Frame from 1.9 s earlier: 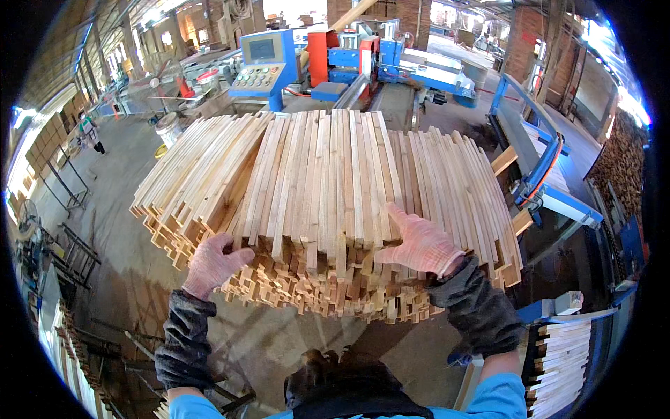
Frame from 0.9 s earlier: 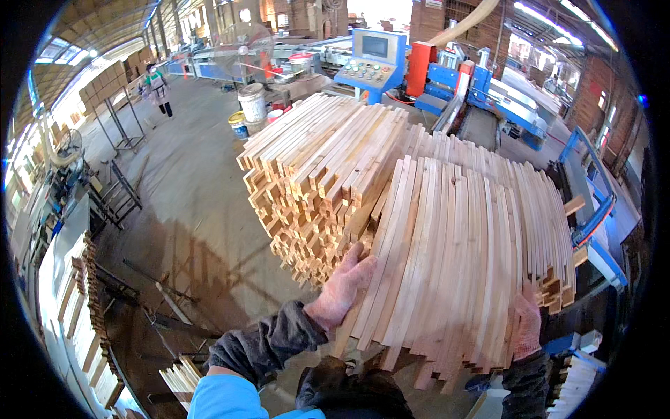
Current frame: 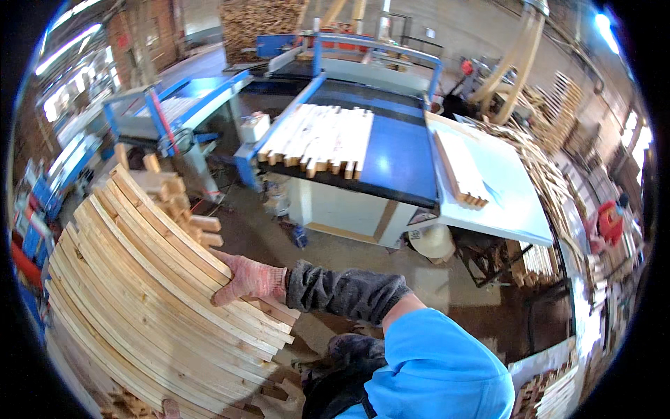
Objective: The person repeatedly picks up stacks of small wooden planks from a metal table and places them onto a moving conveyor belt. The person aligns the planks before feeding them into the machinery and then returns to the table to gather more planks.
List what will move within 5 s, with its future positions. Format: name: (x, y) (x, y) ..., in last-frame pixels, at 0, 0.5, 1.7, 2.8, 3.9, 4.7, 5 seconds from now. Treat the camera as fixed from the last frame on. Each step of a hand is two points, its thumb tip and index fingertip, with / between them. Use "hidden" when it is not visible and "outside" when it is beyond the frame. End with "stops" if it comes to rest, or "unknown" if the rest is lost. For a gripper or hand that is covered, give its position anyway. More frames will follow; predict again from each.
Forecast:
bundle of wooden planks: (159, 302) (341, 193) (404, 168) (390, 159) (376, 161) (384, 159) (384, 159)
single wooden plank: hidden hidden hidden hidden hidden (371, 113) (385, 119)
single wooden plank: hidden hidden hidden (350, 149) (327, 143) stops
left hand: (159, 390)/(157, 386) (282, 253)/(256, 246) (378, 158)/(366, 157) (351, 151)/(343, 149) (375, 172)/(361, 155) (368, 149)/(366, 145) (383, 142)/(381, 139)
right hand: (217, 305)/(196, 258) (402, 211)/(395, 185) (432, 180)/(439, 180) (420, 163)/(429, 168) (365, 119)/(367, 116) (390, 87)/(392, 88) (393, 119)/(392, 121)

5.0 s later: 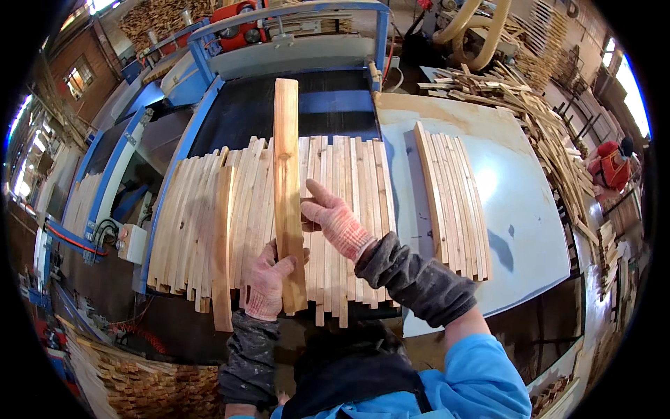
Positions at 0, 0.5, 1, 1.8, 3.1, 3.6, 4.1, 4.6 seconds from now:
single wooden plank: (289, 197) (337, 215) (392, 214) (506, 218) (513, 224) (443, 250) (423, 269) (428, 266)
single wooden plank: (222, 248) (222, 248) (228, 252) (394, 223) (378, 221) hidden hidden hidden
left hand: (292, 258)/(292, 238) (272, 253)/(251, 234) (233, 261)/(215, 250) (396, 219)/(386, 209) (365, 216)/(344, 189) (186, 275)/(164, 265) (137, 252)/(120, 240) (167, 262)/(173, 253)
right hand: (301, 204)/(309, 184) (329, 230)/(338, 196) (391, 221)/(393, 190) (499, 228)/(492, 204) (499, 249)/(490, 219) (445, 272)/(437, 250) (418, 278)/(424, 254) (421, 273)/(423, 250)

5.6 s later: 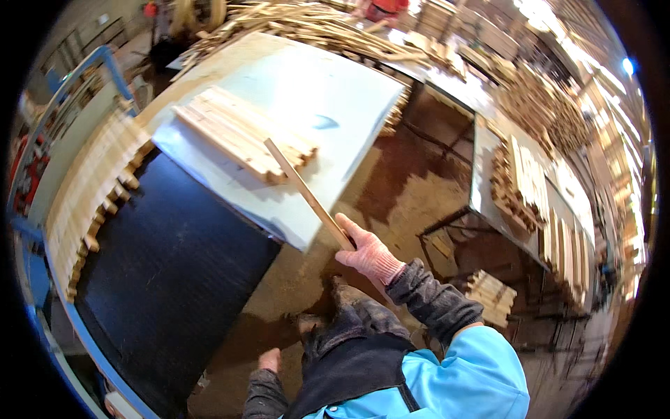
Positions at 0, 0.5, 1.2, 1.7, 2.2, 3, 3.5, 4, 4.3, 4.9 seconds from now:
single wooden plank: (327, 220) (455, 243) (486, 324) (476, 321) (477, 320) hidden hidden hidden hidden hidden
left hand: (278, 350)/(278, 353) (302, 331)/(298, 335) (359, 298)/(357, 301) (352, 312)/(352, 320) (368, 333)/(371, 339) (351, 403)/(347, 400) (354, 394)/(351, 392) (404, 381)/(400, 380) (420, 376)/(416, 375) (448, 401)/(443, 405)
right hand: (339, 257)/(342, 216) (440, 256)/(441, 235) (476, 321)/(471, 326) (469, 319)/(464, 321) (431, 323)/(433, 322) (392, 307)/(394, 309) (344, 288)/(343, 288) (322, 313)/(324, 312) (320, 334)/(322, 332) outside

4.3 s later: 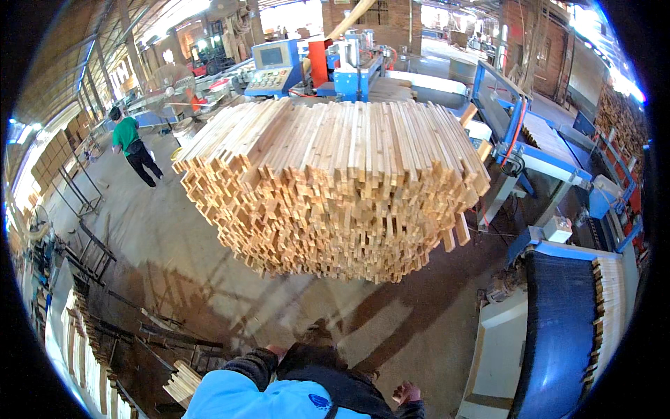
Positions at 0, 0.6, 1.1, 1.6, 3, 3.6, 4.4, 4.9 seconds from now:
bundle of wooden planks: (236, 134) (236, 134) (236, 134) (236, 134) (238, 140) (253, 145) (231, 187) (221, 191)
left hand: (291, 356)/(293, 354) (247, 310)/(251, 305) (184, 203)/(174, 198) (188, 175)/(176, 164) (188, 154)/(194, 152) (198, 141)/(206, 140) (185, 184)/(193, 185) (193, 178)/(204, 181)
right hand: (404, 384)/(404, 387) (335, 300)/(336, 299) (265, 182)/(276, 158) (249, 178)/(266, 151) (268, 149)/(290, 134) (287, 135)/(301, 128) (280, 196)/(286, 193) (237, 178)/(246, 182)

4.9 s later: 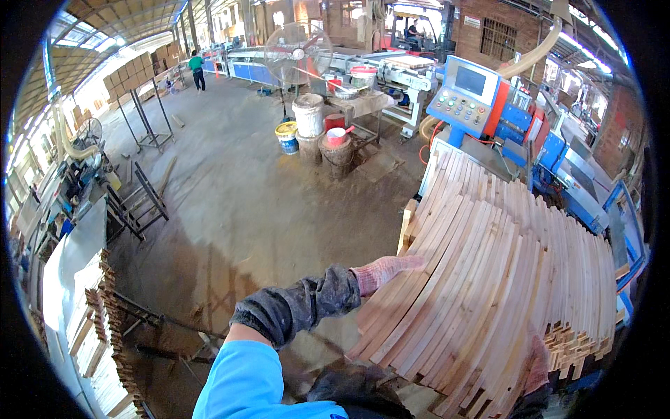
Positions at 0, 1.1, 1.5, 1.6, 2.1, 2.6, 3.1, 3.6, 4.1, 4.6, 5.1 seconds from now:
bundle of wooden planks: (461, 302) (492, 287) (542, 312) (553, 324) (566, 397) hidden hidden hidden hidden hidden hidden
left hand: (419, 263)/(423, 264) (382, 290)/(386, 268) (439, 321)/(449, 293) (463, 334)/(471, 305) (539, 382)/(546, 358) unknown
right hand: (539, 338)/(526, 326) (514, 363)/(525, 340) (521, 409)/(541, 383) outside/(547, 396) unknown

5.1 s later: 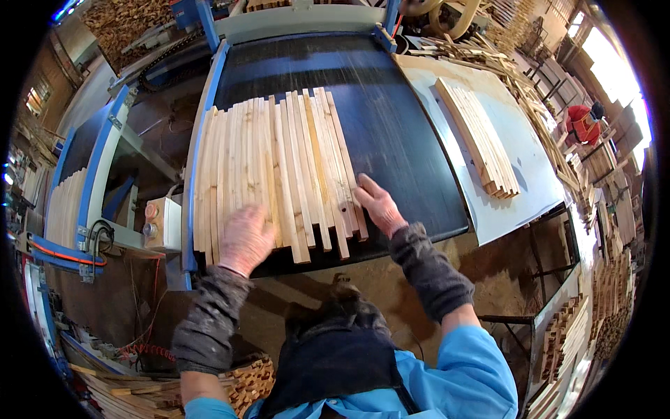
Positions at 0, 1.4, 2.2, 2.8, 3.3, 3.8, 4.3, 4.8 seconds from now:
small stack of wooden planks: (477, 138) (476, 144) (388, 160) (432, 184) hidden hidden hidden hidden
left hand: (269, 225)/(257, 207) (379, 210)/(369, 187) (426, 253)/(420, 227) (481, 292)/(474, 285) (443, 286)/(433, 285) (501, 248)/(493, 245) (529, 236)/(524, 237) (537, 231)/(533, 232)
right hand: (354, 190)/(356, 182) (486, 141)/(489, 146) (404, 175)/(403, 173) (457, 323)/(458, 321) (485, 336)/(481, 337) (528, 301)/(525, 302) (544, 288)/(542, 288) (568, 256)/(567, 256)

